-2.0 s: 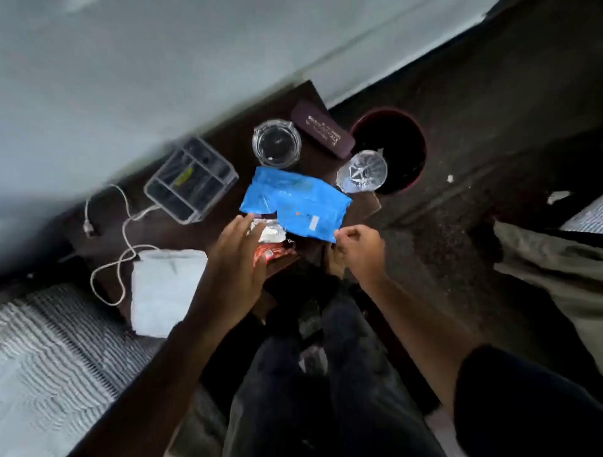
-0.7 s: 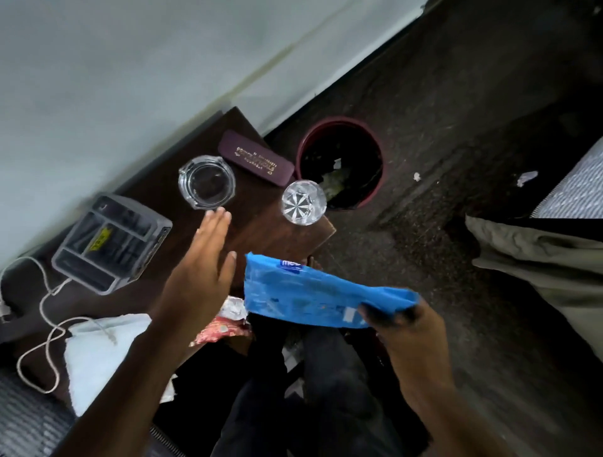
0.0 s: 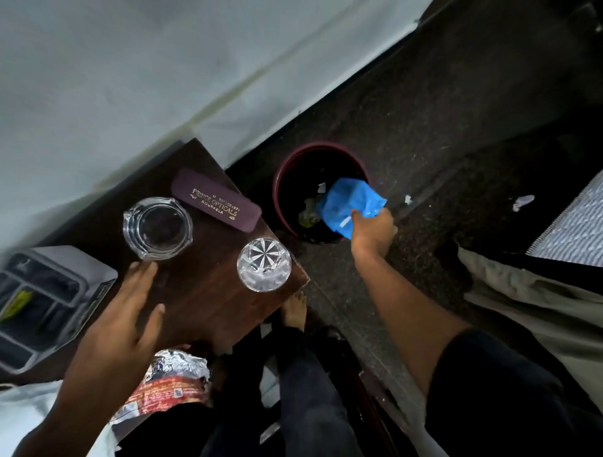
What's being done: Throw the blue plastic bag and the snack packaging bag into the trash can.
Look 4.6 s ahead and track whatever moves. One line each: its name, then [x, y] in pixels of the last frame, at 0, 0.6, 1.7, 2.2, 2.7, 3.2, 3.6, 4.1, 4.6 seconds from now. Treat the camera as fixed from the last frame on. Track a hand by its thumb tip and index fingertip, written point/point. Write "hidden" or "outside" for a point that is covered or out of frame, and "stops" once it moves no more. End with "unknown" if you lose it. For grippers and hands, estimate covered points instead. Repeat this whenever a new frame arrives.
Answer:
blue plastic bag: [350, 204] [320, 217] [317, 230] stops
red foil snack bag: [168, 384] [168, 384] [140, 403] [163, 386] [137, 375] [350, 188] [335, 197] [313, 193] [313, 193]
left hand: [159, 302]/[148, 258] [180, 301]/[171, 253] [80, 429]/[69, 385] [118, 437]/[101, 392] [51, 433]/[38, 380] [142, 348]/[132, 298] [156, 339]/[143, 289] [152, 333]/[125, 282] [155, 346]/[123, 296]
right hand: [356, 208]/[370, 213] [337, 217]/[334, 219] [171, 403]/[182, 378] [172, 378]/[214, 353] [192, 360]/[181, 348] [388, 219]/[389, 207] [347, 207]/[346, 200] [319, 215]/[330, 212] [314, 171]/[312, 157]

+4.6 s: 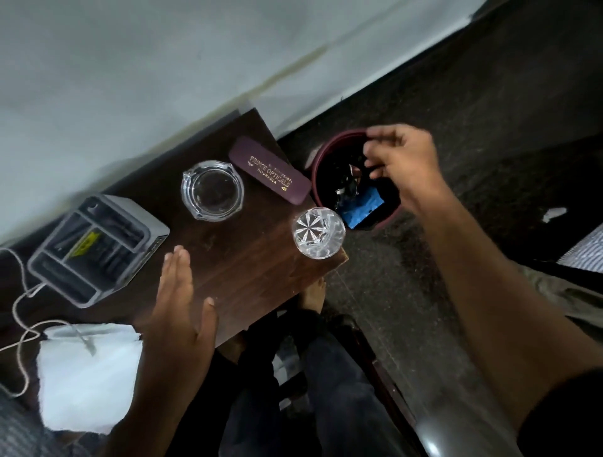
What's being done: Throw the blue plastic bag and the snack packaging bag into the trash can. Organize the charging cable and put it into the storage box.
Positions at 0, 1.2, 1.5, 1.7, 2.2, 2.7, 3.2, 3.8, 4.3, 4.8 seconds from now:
gray compartment storage box: [96, 250] [96, 250] [96, 250] [96, 250] [96, 250] [96, 250] [91, 247] [89, 234] [81, 230] [81, 230]
left hand: [207, 299]/[185, 248] [58, 396]/[1, 360] [57, 386]/[8, 348] [61, 380]/[9, 346] [63, 420]/[14, 393] [81, 391]/[52, 365] [60, 349]/[62, 309] [89, 306]/[61, 269] [68, 312]/[38, 266] [33, 409]/outside
right hand: [368, 150]/[367, 136] [126, 297]/[116, 280] [124, 283]/[113, 267] [126, 282]/[114, 267] [114, 306]/[99, 293] [97, 297]/[84, 281] [111, 258]/[115, 219] [132, 252]/[105, 238] [139, 221]/[141, 208] outside

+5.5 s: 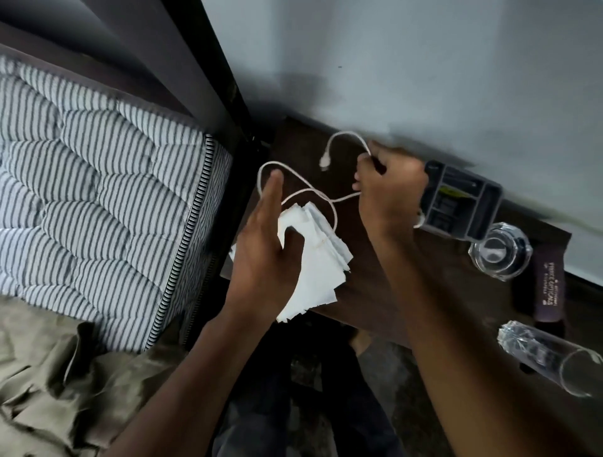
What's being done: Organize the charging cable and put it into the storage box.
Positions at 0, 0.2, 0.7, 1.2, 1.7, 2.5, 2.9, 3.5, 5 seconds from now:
white charging cable: [339, 196] [365, 204] [465, 273] [478, 267] [506, 348] [512, 312] [488, 255] [444, 286] [416, 232]
left hand: [285, 232]/[273, 173] [333, 200]/[313, 137] [491, 229]/[476, 271] [523, 259]/[554, 250] [565, 246]/outside [533, 273]/[491, 295] [498, 250]/[470, 303] [498, 223]/[497, 218] [395, 188]/[367, 225]
right hand: [368, 156]/[358, 156] [410, 189]/[404, 163] [504, 271]/[495, 260] [478, 296]/[480, 273] [509, 261]/[498, 289] [564, 298]/[525, 308] [530, 281]/[513, 262] [456, 310]/[469, 336] [491, 293]/[468, 269]

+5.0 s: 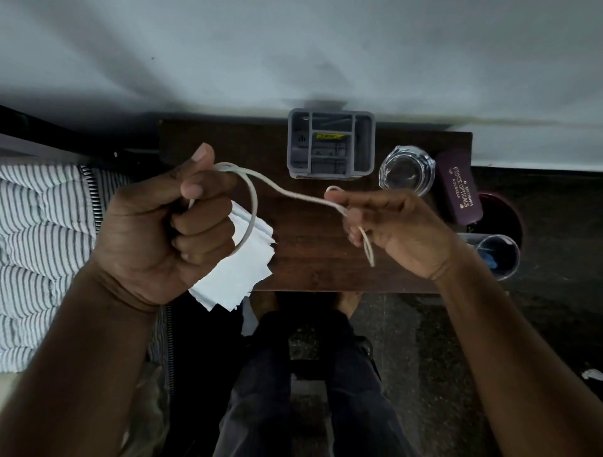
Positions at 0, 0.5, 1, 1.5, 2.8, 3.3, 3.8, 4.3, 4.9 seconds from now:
white charging cable: [273, 187] [239, 180] [268, 178] [286, 171] [294, 199] [296, 194] [313, 161] [309, 137] [309, 139]
right hand: [352, 217]/[332, 203] [386, 195]/[375, 232] [349, 220]/[347, 268] [346, 217]/[308, 240] [315, 215]/[315, 207] [323, 191]/[295, 200] [328, 141]/[320, 139] [322, 109]/[323, 119] [315, 110]/[317, 115]

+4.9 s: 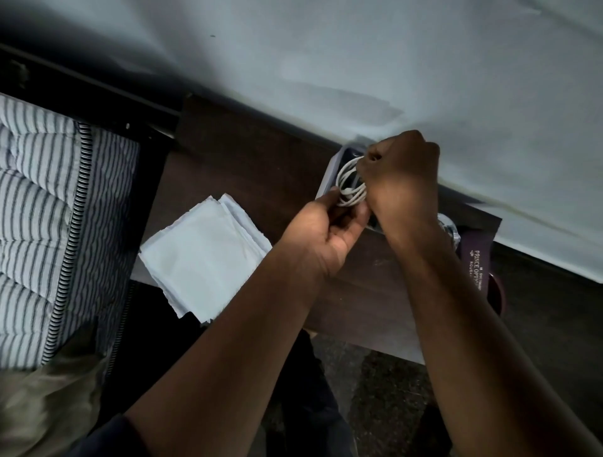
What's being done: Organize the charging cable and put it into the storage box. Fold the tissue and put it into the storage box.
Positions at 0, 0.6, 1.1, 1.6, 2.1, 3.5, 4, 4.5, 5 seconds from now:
stack of white tissues: [205, 258] [205, 258] [205, 258] [189, 267] [192, 272] [264, 272] [289, 284] [328, 312] [361, 301]
left hand: [347, 189]/[361, 195] [328, 194]/[344, 206] [274, 232]/[291, 255] [156, 292]/[153, 287] [179, 291]/[179, 314] [235, 267]/[244, 249] [266, 273]/[266, 259] [320, 274]/[298, 250] [340, 276]/[332, 271]
right hand: [371, 155]/[369, 159] [343, 149]/[351, 153] [330, 188]/[330, 186] [245, 241]/[262, 216] [240, 260]/[259, 245] [296, 284]/[314, 268] [300, 274]/[313, 271] [346, 306]/[346, 288] [375, 295]/[374, 279]

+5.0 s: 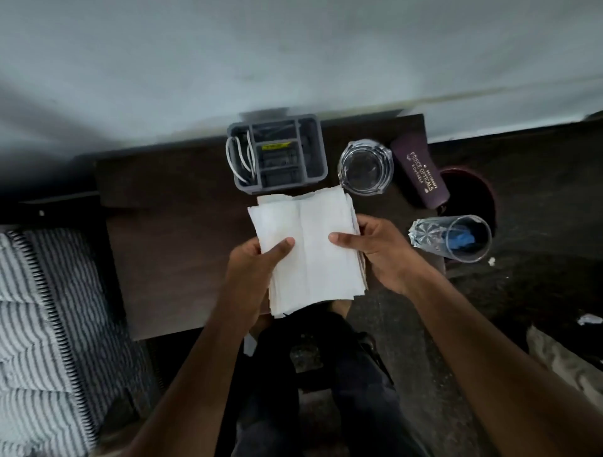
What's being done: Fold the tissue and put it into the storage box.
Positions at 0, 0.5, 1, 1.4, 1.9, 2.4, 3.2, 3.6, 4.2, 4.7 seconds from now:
stack of white tissues: [310, 250] [298, 247] [300, 236] [311, 225] [349, 182] [362, 105] [323, 107] [321, 123] [319, 132] [316, 130]
left hand: [290, 241]/[286, 241] [299, 233]/[293, 235] [285, 225]/[290, 210] [313, 250]/[303, 237] [297, 214]/[292, 213] [304, 160]/[304, 130] [295, 123]/[314, 125] [295, 117]/[307, 125] [314, 132]/[321, 125] [313, 144]/[273, 114]
right hand: [330, 240]/[328, 228] [305, 244]/[309, 223] [312, 245]/[311, 232] [307, 249]/[308, 237] [326, 214]/[330, 196] [329, 138]/[333, 139] [314, 153]/[320, 155] [309, 164]/[324, 149] [309, 173]/[323, 139] [340, 182]/[350, 157]

